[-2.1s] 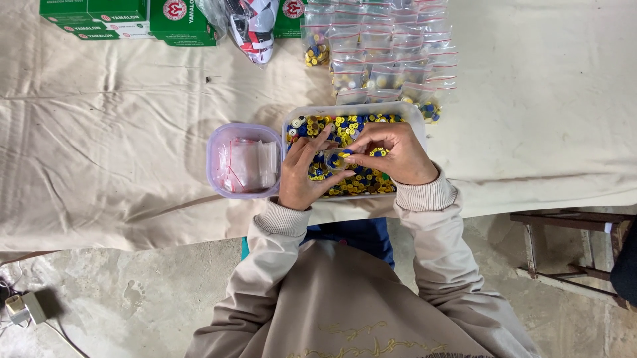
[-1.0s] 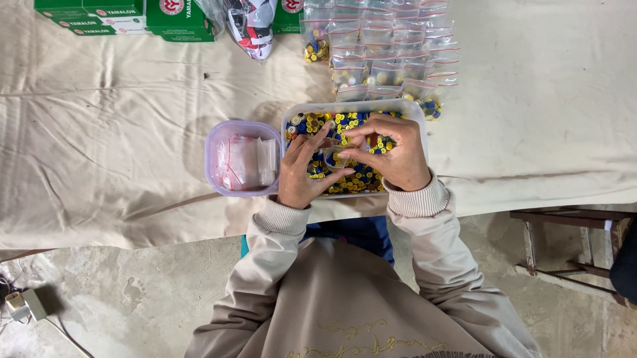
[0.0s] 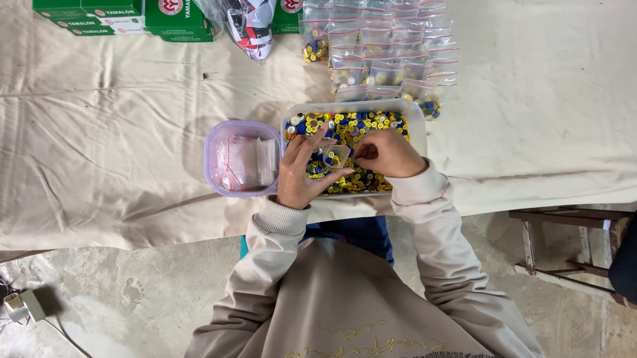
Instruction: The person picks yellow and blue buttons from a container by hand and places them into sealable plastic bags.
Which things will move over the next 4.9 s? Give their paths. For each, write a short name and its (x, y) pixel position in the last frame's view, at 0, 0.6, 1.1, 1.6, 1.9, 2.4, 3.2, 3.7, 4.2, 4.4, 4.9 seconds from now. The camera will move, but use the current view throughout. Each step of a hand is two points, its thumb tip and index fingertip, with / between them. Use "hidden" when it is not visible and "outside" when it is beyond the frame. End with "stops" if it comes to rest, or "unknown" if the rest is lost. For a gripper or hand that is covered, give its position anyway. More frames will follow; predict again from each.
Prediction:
small zip bag of buttons: (335, 156) (335, 157) (335, 156) (341, 151) (350, 154) (355, 161) (315, 44) (314, 45) (316, 50) stops
left hand: (349, 166)/(326, 123) (347, 165)/(326, 125) (345, 163)/(325, 123) (360, 156)/(324, 108) (357, 176)/(355, 175) (358, 164)/(363, 153) (309, 47)/(304, 46) (304, 64)/(302, 60) (295, 59)/(282, 58) (255, 119)/(250, 115) (245, 144)/(241, 141)
right hand: (357, 159)/(355, 156) (347, 154)/(344, 147) (339, 158)/(334, 142) (341, 166)/(340, 136) (354, 159)/(356, 139) (360, 147)/(356, 155) (373, 158)/(369, 151) (373, 157)/(375, 154) (370, 159)/(376, 155) (375, 158)/(377, 155) (378, 161)/(377, 157)

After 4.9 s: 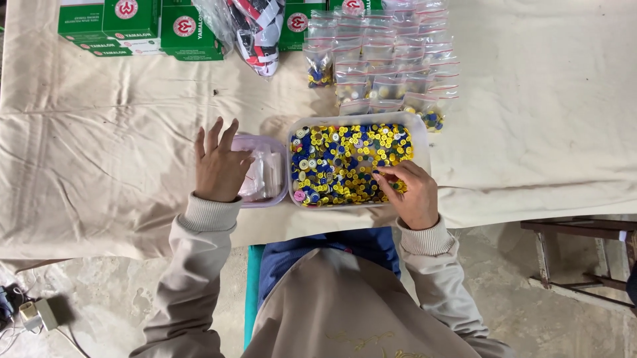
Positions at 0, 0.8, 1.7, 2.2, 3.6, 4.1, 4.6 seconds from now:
small clear zip bag: hidden (334, 172) (349, 195) (348, 175) (351, 193) (349, 191) (332, 171)
left hand: (252, 158)/(248, 155) (331, 187)/(292, 158) (359, 203)/(349, 175) (358, 201)/(346, 184) (360, 191)/(357, 171) (355, 186)/(351, 157) (349, 176)/(339, 158)
right hand: (380, 174)/(379, 171) (355, 188)/(362, 196) (361, 199)/(357, 190) (363, 195)/(374, 180) (357, 196)/(353, 195) (356, 197)/(361, 180) (364, 171)/(364, 166)

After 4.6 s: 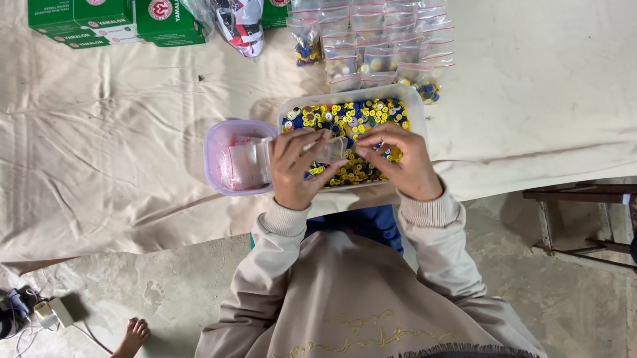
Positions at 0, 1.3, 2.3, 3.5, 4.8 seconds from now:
small clear zip bag: (323, 151) (340, 155) stops
left hand: (342, 155)/(330, 136) (354, 163)/(335, 134) stops
right hand: (357, 149)/(357, 144) (351, 149)/(356, 142) (364, 158)/(362, 147) (349, 147)/(348, 142) (354, 162)/(351, 159)

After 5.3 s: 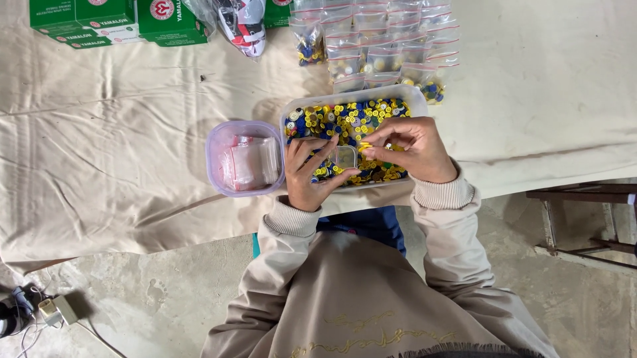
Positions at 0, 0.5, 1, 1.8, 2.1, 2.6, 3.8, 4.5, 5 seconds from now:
yellow button: (364, 146) (352, 153) (352, 150) hidden hidden hidden hidden hidden hidden
right hand: (366, 151)/(364, 140) (357, 158)/(351, 147) (356, 154)/(348, 143) (359, 164)/(361, 152) (360, 165)/(357, 160) (366, 146)/(365, 139) (352, 150)/(348, 131) (359, 163)/(357, 158) (361, 151)/(360, 145)

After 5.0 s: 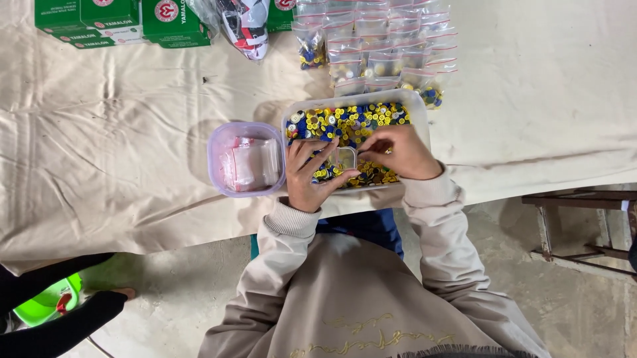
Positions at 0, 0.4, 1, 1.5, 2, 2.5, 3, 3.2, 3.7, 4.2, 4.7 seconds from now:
right hand: (360, 153)/(360, 148) (356, 154)/(358, 145) (356, 149)/(355, 134) (370, 176)/(380, 168) (370, 178)/(372, 173) (370, 175)/(370, 173) (366, 178)/(367, 171) (366, 177)/(369, 171) (368, 150)/(367, 145) (347, 151)/(349, 142) (370, 165)/(378, 156)

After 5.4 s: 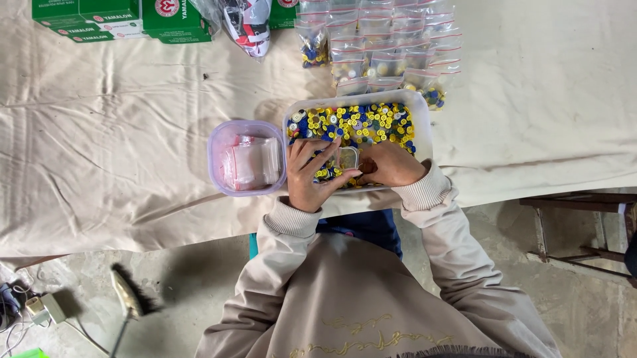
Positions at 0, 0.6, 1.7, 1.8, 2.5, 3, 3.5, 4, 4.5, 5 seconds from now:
small clear zip bag: (345, 158) (345, 159) (344, 158) (343, 158) (345, 158) (344, 158) (341, 157) (315, 144) (321, 147) (334, 152)
left hand: (356, 169)/(339, 141) (356, 169)/(339, 141) (356, 167)/(338, 143) (357, 167)/(338, 143) (356, 168)/(339, 141) (356, 168)/(340, 142) (345, 165)/(335, 139) (331, 150)/(306, 127) (336, 157)/(310, 129) (348, 159)/(328, 134)
right hand: (357, 178)/(366, 170) (369, 155)/(365, 149) (386, 159)/(382, 144) (386, 160)/(383, 142) (378, 159)/(378, 156) (361, 153)/(360, 145) (357, 135)/(356, 127) (335, 132)/(335, 115) (336, 130)/(343, 134) (349, 142)/(348, 132)

